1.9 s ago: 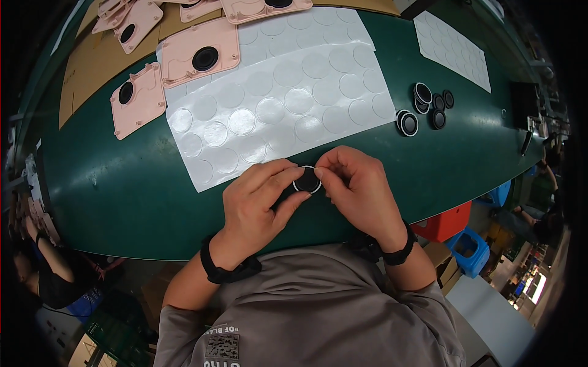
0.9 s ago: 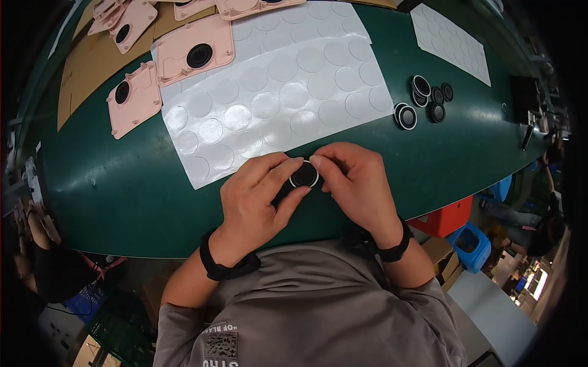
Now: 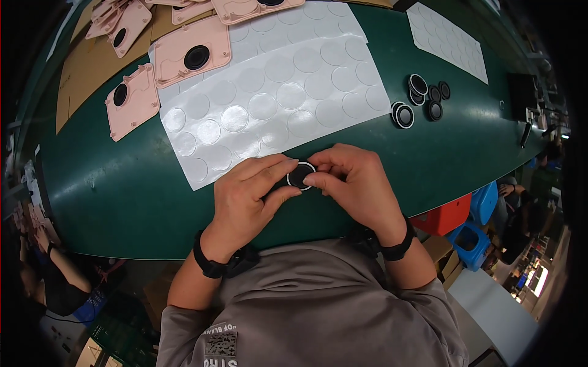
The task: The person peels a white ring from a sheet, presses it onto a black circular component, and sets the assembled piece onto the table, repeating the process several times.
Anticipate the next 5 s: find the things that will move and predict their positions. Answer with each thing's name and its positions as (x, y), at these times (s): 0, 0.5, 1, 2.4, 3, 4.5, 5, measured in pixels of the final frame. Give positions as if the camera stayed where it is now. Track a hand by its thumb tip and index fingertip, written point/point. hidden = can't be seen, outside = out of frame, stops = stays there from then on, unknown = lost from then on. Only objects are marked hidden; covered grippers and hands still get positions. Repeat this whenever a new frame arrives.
white adhesive ring: hidden hidden hidden hidden hidden (275, 122) (316, 168)
left hand: (294, 189)/(292, 163) (292, 193)/(294, 164) (298, 193)/(292, 163) (300, 195)/(291, 162) (268, 162)/(248, 130) (269, 161)/(249, 129) (279, 183)/(260, 150)
right hand: (312, 179)/(308, 162) (312, 178)/(311, 168) (313, 178)/(314, 167) (355, 110)/(356, 97) (277, 102)/(282, 95) (292, 115)/(293, 112) (327, 156)/(326, 156)

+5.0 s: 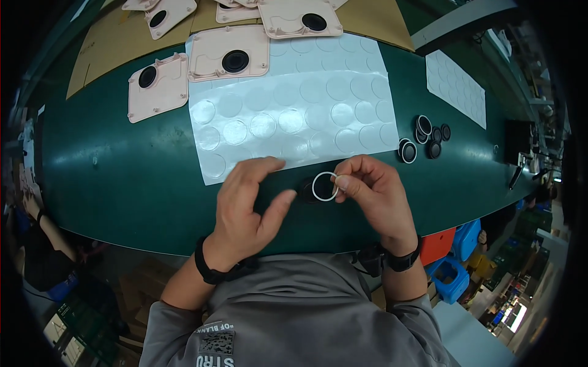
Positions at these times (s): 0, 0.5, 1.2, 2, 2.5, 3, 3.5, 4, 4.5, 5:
white adhesive ring: (325, 186) (311, 193) (314, 196) (311, 193) (310, 193) (310, 193) (310, 192) (308, 190) (309, 190) (303, 190)
left hand: (289, 195)/(280, 162) (301, 206)/(300, 180) (299, 206)/(301, 178) (298, 204)/(302, 177) (302, 208)/(307, 180) (302, 205)/(305, 183) (302, 205)/(307, 180) (300, 204)/(302, 179) (299, 202)/(302, 180) (290, 198)/(296, 181)
right hand: (337, 177)/(336, 177) (322, 187)/(326, 187) (324, 191)/(326, 190) (321, 189)/(327, 188) (320, 186)/(326, 185) (323, 183)/(324, 181) (321, 182)/(322, 181) (324, 181)/(319, 177) (320, 198)/(319, 179) (316, 201)/(314, 180)

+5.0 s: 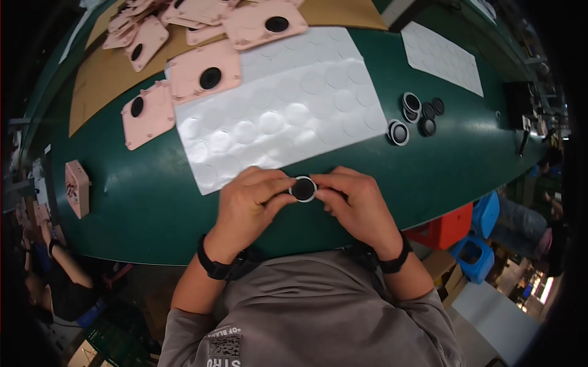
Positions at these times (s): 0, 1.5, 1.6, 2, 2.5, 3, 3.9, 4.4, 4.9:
black round disc: (303, 189) (306, 191) (306, 191) (303, 193) (304, 192) (306, 192) (405, 139) stops
white adhesive ring: (303, 189) (306, 191) (306, 191) (303, 193) (304, 192) (306, 192) (405, 139) stops
left hand: (292, 199)/(294, 181) (295, 206)/(297, 180) (295, 206)/(297, 179) (296, 205)/(298, 180) (296, 206)/(296, 179) (296, 205)/(299, 179) (299, 205)/(298, 180) (278, 178)/(267, 152) (275, 172)/(261, 149)
right hand: (317, 199)/(312, 178) (314, 205)/(316, 178) (315, 206)/(315, 180) (314, 199)/(313, 182) (316, 190)/(321, 181) (316, 193)/(317, 185) (415, 134)/(414, 133) (300, 152)/(304, 138) (292, 154)/(293, 146)

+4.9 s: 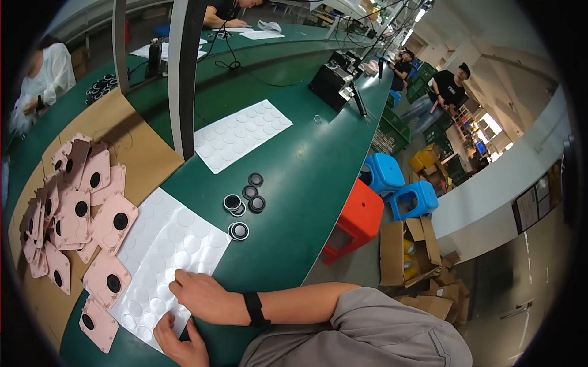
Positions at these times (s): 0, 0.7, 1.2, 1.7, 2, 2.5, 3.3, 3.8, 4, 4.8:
white adhesive ring: hidden hidden (188, 304) (219, 311) (218, 315) stops
left hand: (188, 321)/(167, 315) (195, 310)/(172, 304) (193, 316)/(170, 309) (218, 330)/(192, 321) (222, 327)/(200, 317) stops
right hand: (187, 301)/(183, 297) (184, 284)/(186, 282) (192, 295)/(193, 293) (219, 303)/(221, 304) (216, 307)/(219, 306) (215, 305)/(217, 302) (221, 306)/(218, 304) (221, 306)/(220, 304) (221, 305)/(219, 304) (227, 307)/(220, 305)

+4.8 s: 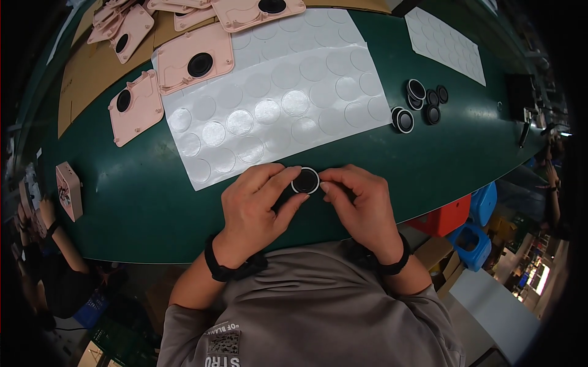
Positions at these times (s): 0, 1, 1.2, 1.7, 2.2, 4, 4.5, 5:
black round disc: (305, 181) (304, 180) (303, 180) (303, 184) (304, 185) (408, 120) stops
white adhesive ring: (305, 181) (304, 180) (303, 180) (303, 184) (305, 185) (408, 120) stops
left hand: (298, 194)/(296, 168) (294, 193)/(291, 173) (294, 193)/(290, 171) (295, 195)/(293, 170) (291, 198)/(291, 171) (239, 166)/(227, 146) (242, 163)/(232, 142) (236, 161)/(229, 140)
right hand: (327, 184)/(321, 175) (313, 184)/(316, 169) (315, 182)/(317, 172) (319, 184)/(317, 177) (318, 191)/(315, 182) (262, 149)/(262, 140) (267, 141)/(272, 138) (263, 146)/(268, 143)

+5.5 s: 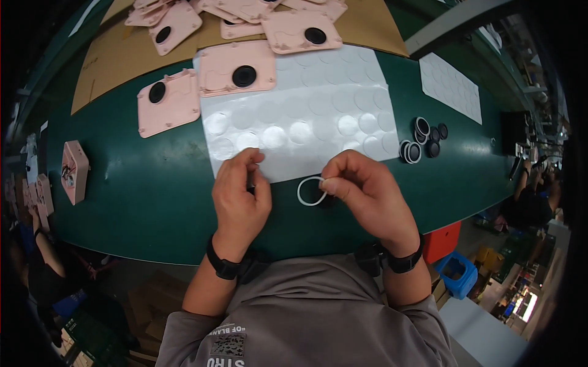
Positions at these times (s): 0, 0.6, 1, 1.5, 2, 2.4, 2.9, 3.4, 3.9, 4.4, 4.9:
black round disc: (321, 195) (321, 195) (321, 199) (321, 198) (321, 198) (321, 199) (320, 197) (320, 197) (319, 198) (319, 198) (412, 155)
white adhesive ring: (312, 191) (325, 199) (322, 199) (322, 198) (321, 197) (322, 198) (321, 197) (321, 197) (320, 198) (320, 198) (413, 155)
left hand: (257, 172)/(257, 154) (313, 213)/(309, 188) (310, 209)/(312, 187) (309, 208)/(314, 188) (311, 209)/(313, 187) (312, 209)/(314, 186) (308, 209)/(310, 188) (310, 212)/(312, 188) (309, 208)/(313, 184) (313, 210)/(315, 186) (310, 211)/(310, 190)
right hand: (321, 182)/(323, 181) (333, 193)/(334, 195) (330, 193)/(333, 192) (333, 190)/(334, 188) (336, 194)/(336, 191) (338, 198)/(334, 189) (334, 204)/(329, 189) (330, 203)/(331, 187) (330, 203)/(333, 190) (333, 202)/(331, 194) (418, 155)/(418, 155)

